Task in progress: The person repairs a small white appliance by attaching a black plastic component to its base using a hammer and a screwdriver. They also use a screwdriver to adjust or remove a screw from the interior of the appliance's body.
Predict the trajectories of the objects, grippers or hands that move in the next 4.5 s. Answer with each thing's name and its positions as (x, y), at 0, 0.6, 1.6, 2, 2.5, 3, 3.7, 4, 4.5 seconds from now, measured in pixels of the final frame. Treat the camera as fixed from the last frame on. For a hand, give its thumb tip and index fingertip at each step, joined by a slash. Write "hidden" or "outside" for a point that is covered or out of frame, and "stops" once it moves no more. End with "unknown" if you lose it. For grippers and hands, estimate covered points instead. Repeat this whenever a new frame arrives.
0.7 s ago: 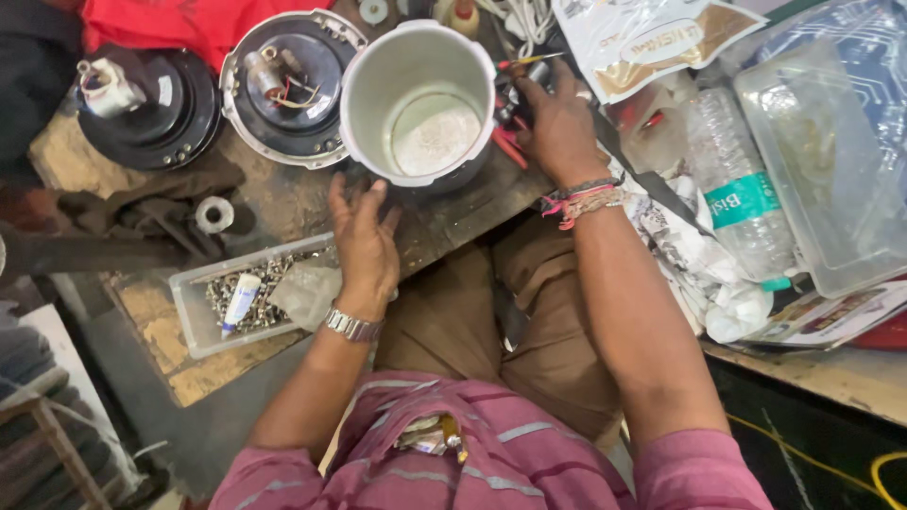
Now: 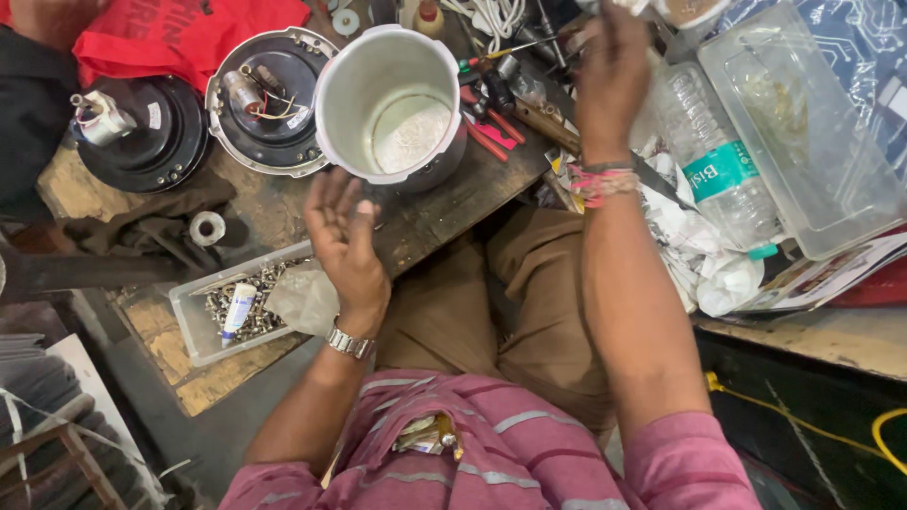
aluminium pressure cooker pot: (390, 106) (390, 106) (390, 106) (390, 106) (392, 115) (331, 115) (316, 130) (342, 135) (407, 132)
white printed plastic packet: (677, 14) (553, 226) (667, 54) (575, 77) (540, 81) stops
green-handled screwdriver: hidden hidden hidden hidden hidden (399, 170) (442, 160) (459, 156) (485, 150)
left hand: (365, 206)/(332, 174) (459, 236)/(464, 189) (328, 193)/(295, 166) (341, 187)/(319, 174) (412, 196)/(405, 176) (297, 132)/(274, 104) (323, 182)/(295, 153) (361, 205)/(338, 180) (412, 213)/(411, 211)
right hand: (599, 42)/(605, 28) (650, 58)/(631, 118) (680, 51)/(690, 32) (651, 72)/(739, 29) (580, 89)/(645, 30) (563, 97)/(614, 37) (432, 175)/(435, 169) (519, 165)/(517, 157) (514, 148)/(514, 133)

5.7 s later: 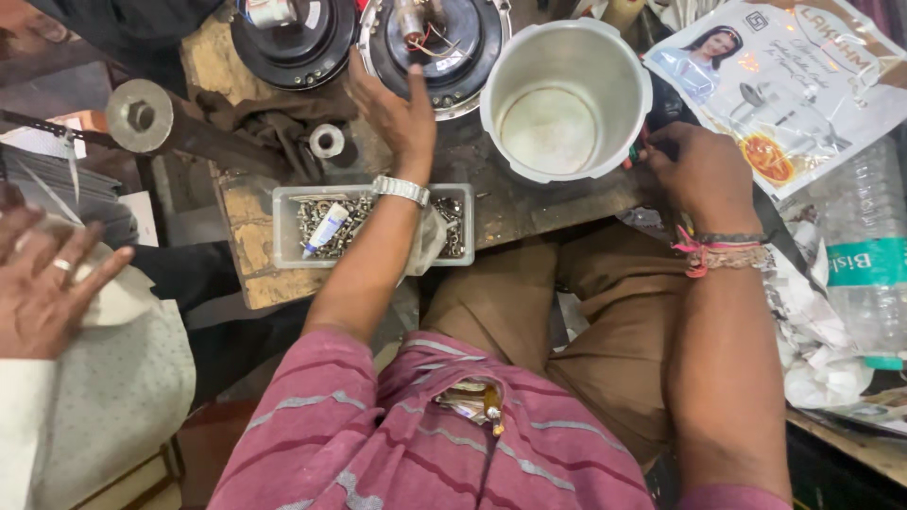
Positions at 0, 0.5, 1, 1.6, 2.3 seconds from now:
left hand: (420, 70)/(357, 45) (436, 76)/(406, 39) (441, 68)/(408, 31) (426, 70)/(420, 78) (411, 60)/(421, 88)

